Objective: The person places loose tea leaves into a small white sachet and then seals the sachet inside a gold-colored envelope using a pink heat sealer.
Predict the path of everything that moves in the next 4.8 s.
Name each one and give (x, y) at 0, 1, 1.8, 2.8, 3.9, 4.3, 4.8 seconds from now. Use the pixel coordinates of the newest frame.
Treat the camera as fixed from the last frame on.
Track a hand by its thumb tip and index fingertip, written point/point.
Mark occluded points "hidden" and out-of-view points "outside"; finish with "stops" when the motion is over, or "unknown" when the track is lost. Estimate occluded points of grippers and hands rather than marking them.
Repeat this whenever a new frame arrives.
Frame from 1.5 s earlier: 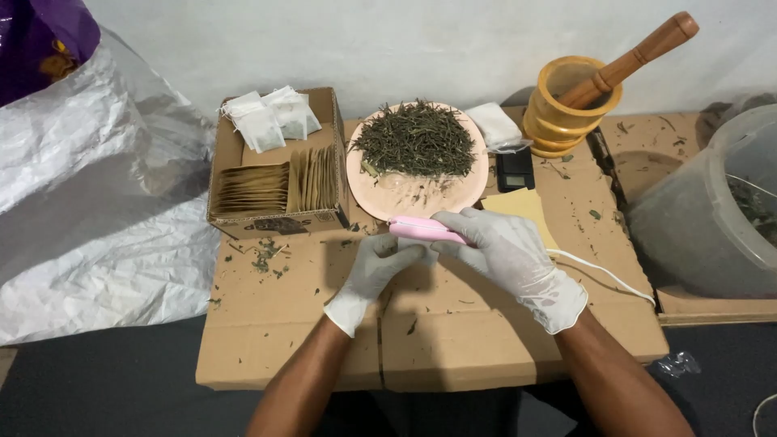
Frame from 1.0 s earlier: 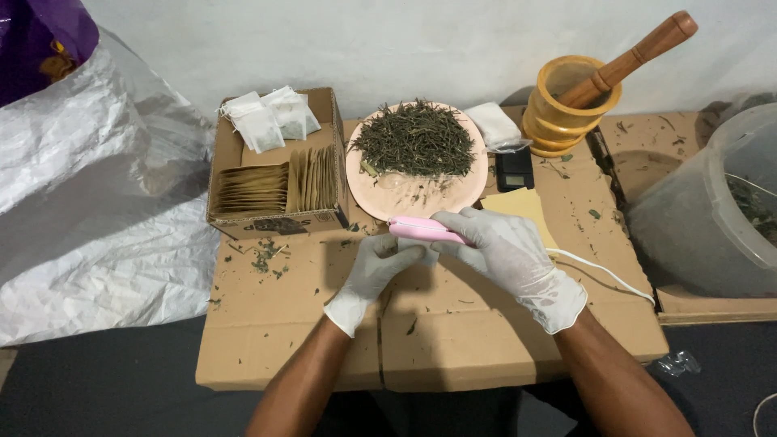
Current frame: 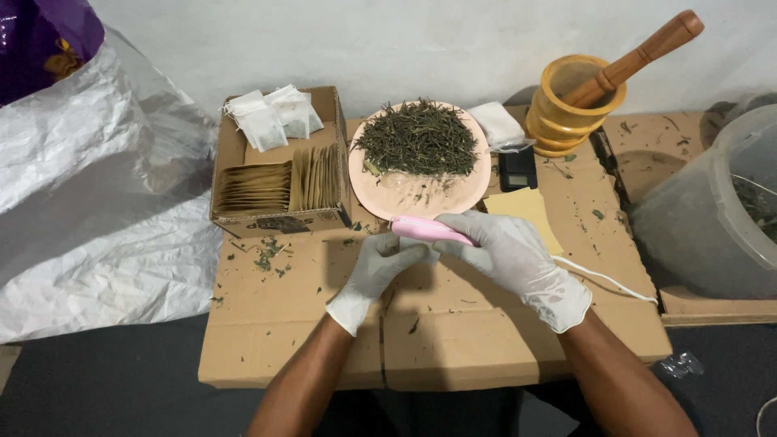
pink heat sealer: (459, 235) (463, 239) (464, 239) (461, 242) (607, 207) (604, 218) (602, 227)
small white tea sachet: (420, 248) (420, 248) (421, 247) (419, 250) (415, 237) (409, 235) (407, 234)
left hand: (433, 248)/(434, 243) (431, 249)/(431, 244) (434, 248)/(435, 242) (437, 251)/(436, 250) (415, 243)/(421, 245) (420, 235)/(418, 240) (420, 234)/(413, 247)
right hand: (438, 246)/(431, 221) (430, 243)/(421, 219) (425, 245)/(419, 222) (431, 247)/(424, 223) (582, 217)/(595, 178) (581, 222)/(607, 199) (578, 227)/(608, 222)

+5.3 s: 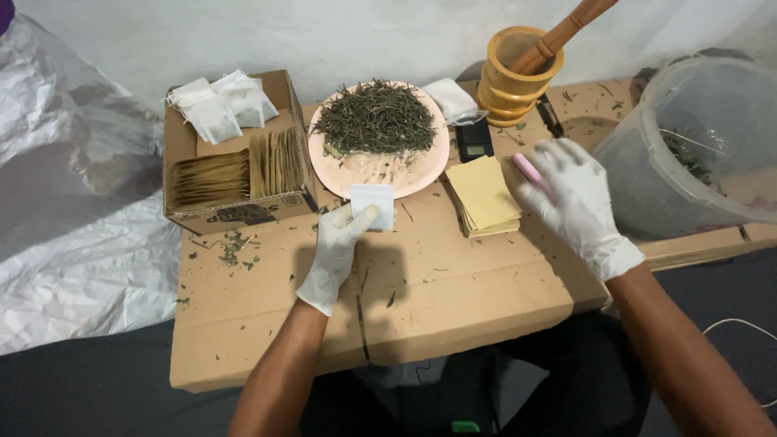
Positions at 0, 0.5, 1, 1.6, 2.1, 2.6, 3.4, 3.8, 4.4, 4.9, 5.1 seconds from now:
small white tea sachet: (373, 206) (371, 207) (373, 208) (381, 219) (400, 226) (396, 225) (399, 222) (415, 222) (438, 222) (447, 243) (444, 256)
gold paper envelope: (483, 192) (483, 192) (486, 198) (459, 180) (416, 233) (414, 244) (411, 237) (391, 229) (400, 218) (407, 219) (411, 217)
left hand: (383, 205)/(382, 217) (383, 205)/(383, 210) (385, 207)/(387, 213) (390, 220)/(388, 226) (398, 236)/(392, 239) (408, 239)/(404, 238) (403, 229)/(397, 230) (352, 204)/(371, 217) (332, 187)/(390, 188) (402, 234)/(395, 225) (429, 227)/(404, 228)
right hand: (517, 183)/(523, 159) (496, 240)/(485, 194) (515, 230)/(500, 214) (481, 171)/(480, 166) (426, 218)/(434, 226) (377, 240)/(350, 179) (411, 207)/(386, 198) (461, 183)/(447, 169) (434, 213)/(433, 206) (431, 231)/(448, 230) (423, 238)/(437, 233)

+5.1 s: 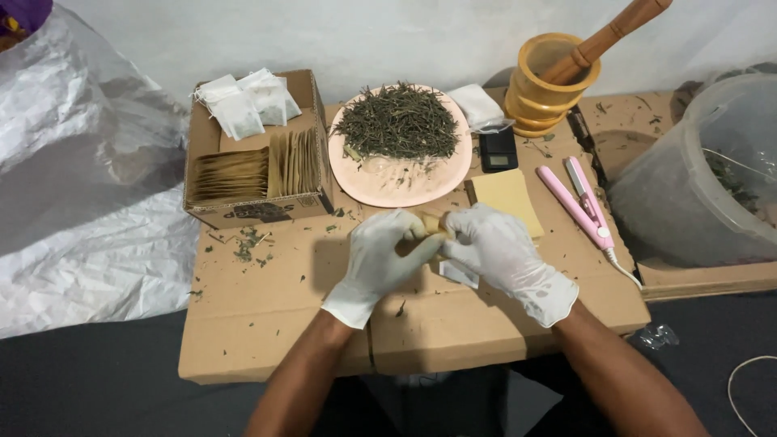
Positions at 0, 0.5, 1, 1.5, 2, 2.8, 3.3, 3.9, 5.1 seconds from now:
small white tea sachet: (460, 269) (464, 265) (470, 264) (471, 265) (475, 275) hidden hidden (484, 254) (469, 221)
gold paper envelope: (429, 226) (439, 228) (443, 229) (446, 239) (449, 241) (450, 260) (457, 264) (444, 249) (446, 243)
left hand: (446, 240)/(420, 240) (452, 225)/(431, 232) (449, 221)/(436, 230) (449, 232)/(433, 241) (474, 252)/(445, 246) (471, 301)/(477, 220) (474, 299)/(477, 234) (458, 273)/(454, 203) (473, 281)/(442, 185)
right hand: (439, 250)/(454, 245) (450, 249)/(459, 254) (448, 238)/(456, 246) (458, 242)/(465, 246) (460, 250)/(461, 250) (457, 270)/(468, 281) (475, 270)/(455, 265) (475, 250)/(464, 235) (463, 222)/(460, 200)

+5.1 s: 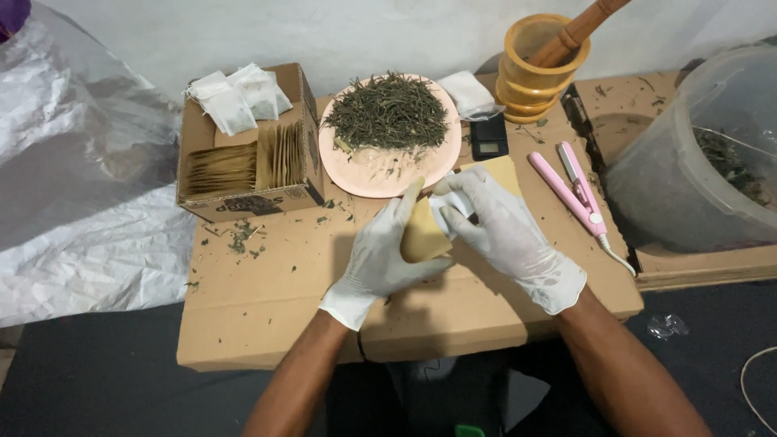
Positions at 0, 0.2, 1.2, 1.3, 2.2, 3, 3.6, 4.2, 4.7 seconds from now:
small white tea sachet: (450, 210) (449, 207) (443, 200) (443, 200) (434, 212) hidden hidden hidden hidden
gold paper envelope: (425, 232) (426, 230) (421, 220) (421, 220) (416, 222) (428, 229) (429, 210) (430, 228) (422, 218)
left hand: (453, 269)/(420, 174) (456, 265)/(422, 171) (451, 240)/(416, 171) (448, 242)/(416, 172) (439, 238)/(412, 180) (437, 251)/(433, 196) (403, 208)/(410, 214) (424, 231)/(430, 223) (416, 220)/(421, 221)
right hand: (444, 211)/(441, 188) (443, 208)/(437, 186) (444, 195)/(439, 171) (449, 199)/(451, 161) (435, 216)/(424, 214) (437, 256)/(428, 255) (447, 221)/(424, 214) (435, 251)/(408, 238) (437, 234)/(414, 213)

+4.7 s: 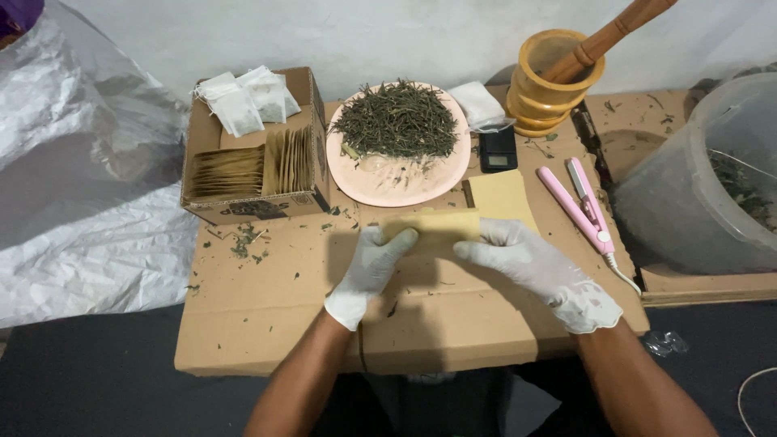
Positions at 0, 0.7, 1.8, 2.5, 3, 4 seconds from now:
gold paper envelope: (431, 231) (436, 199) (440, 236) (440, 253) (441, 266) (442, 216)
left hand: (423, 231)/(428, 232) (436, 208)/(449, 207) (443, 231)/(434, 237) (452, 235)/(443, 239) (432, 228)/(434, 223) (424, 224)/(423, 231)
right hand: (448, 249)/(424, 227) (404, 229)/(425, 248) (445, 241)/(445, 239) (441, 231)/(452, 249) (443, 235)/(449, 240) (557, 214)/(594, 207)

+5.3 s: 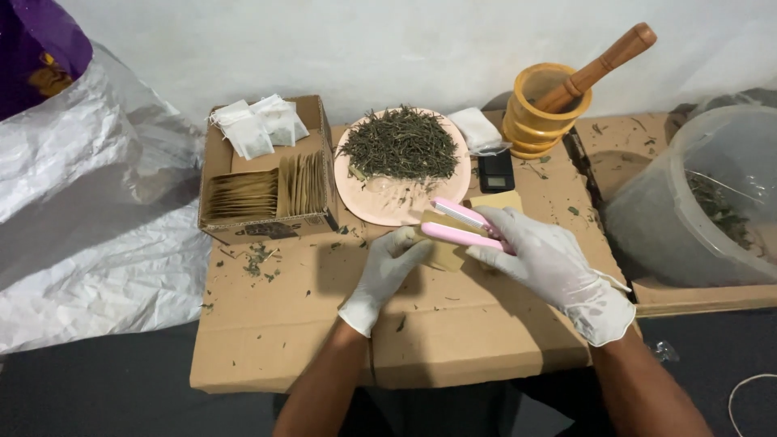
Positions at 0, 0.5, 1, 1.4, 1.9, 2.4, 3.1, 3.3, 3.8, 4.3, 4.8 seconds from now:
pink heat sealer: (498, 238) (495, 232) (493, 233) (493, 232) (479, 245) (470, 242) (463, 239) (461, 239) (456, 236) (457, 236) (459, 245)
gold paper envelope: (444, 246) (445, 243) (444, 245) (445, 244) (444, 255) (436, 247) (432, 244) (430, 244) (426, 242) (427, 241) (427, 249)
left hand: (433, 242)/(434, 249) (431, 240)/(433, 242) (430, 242)/(434, 238) (434, 242)/(436, 239) (446, 260)/(435, 224) (441, 243)/(439, 234) (436, 233)/(435, 224) (423, 225)/(421, 215) (422, 224)/(419, 218) (418, 227)/(418, 220) (425, 250)/(417, 226)
right hand: (473, 252)/(476, 212) (469, 247)/(471, 213) (467, 242)/(467, 215) (467, 242)/(466, 215) (456, 255)/(452, 235) (453, 257)/(448, 235) (450, 256)/(443, 230) (445, 254)/(438, 228) (442, 249)/(440, 229) (443, 247)/(439, 226) (442, 259)/(436, 236)

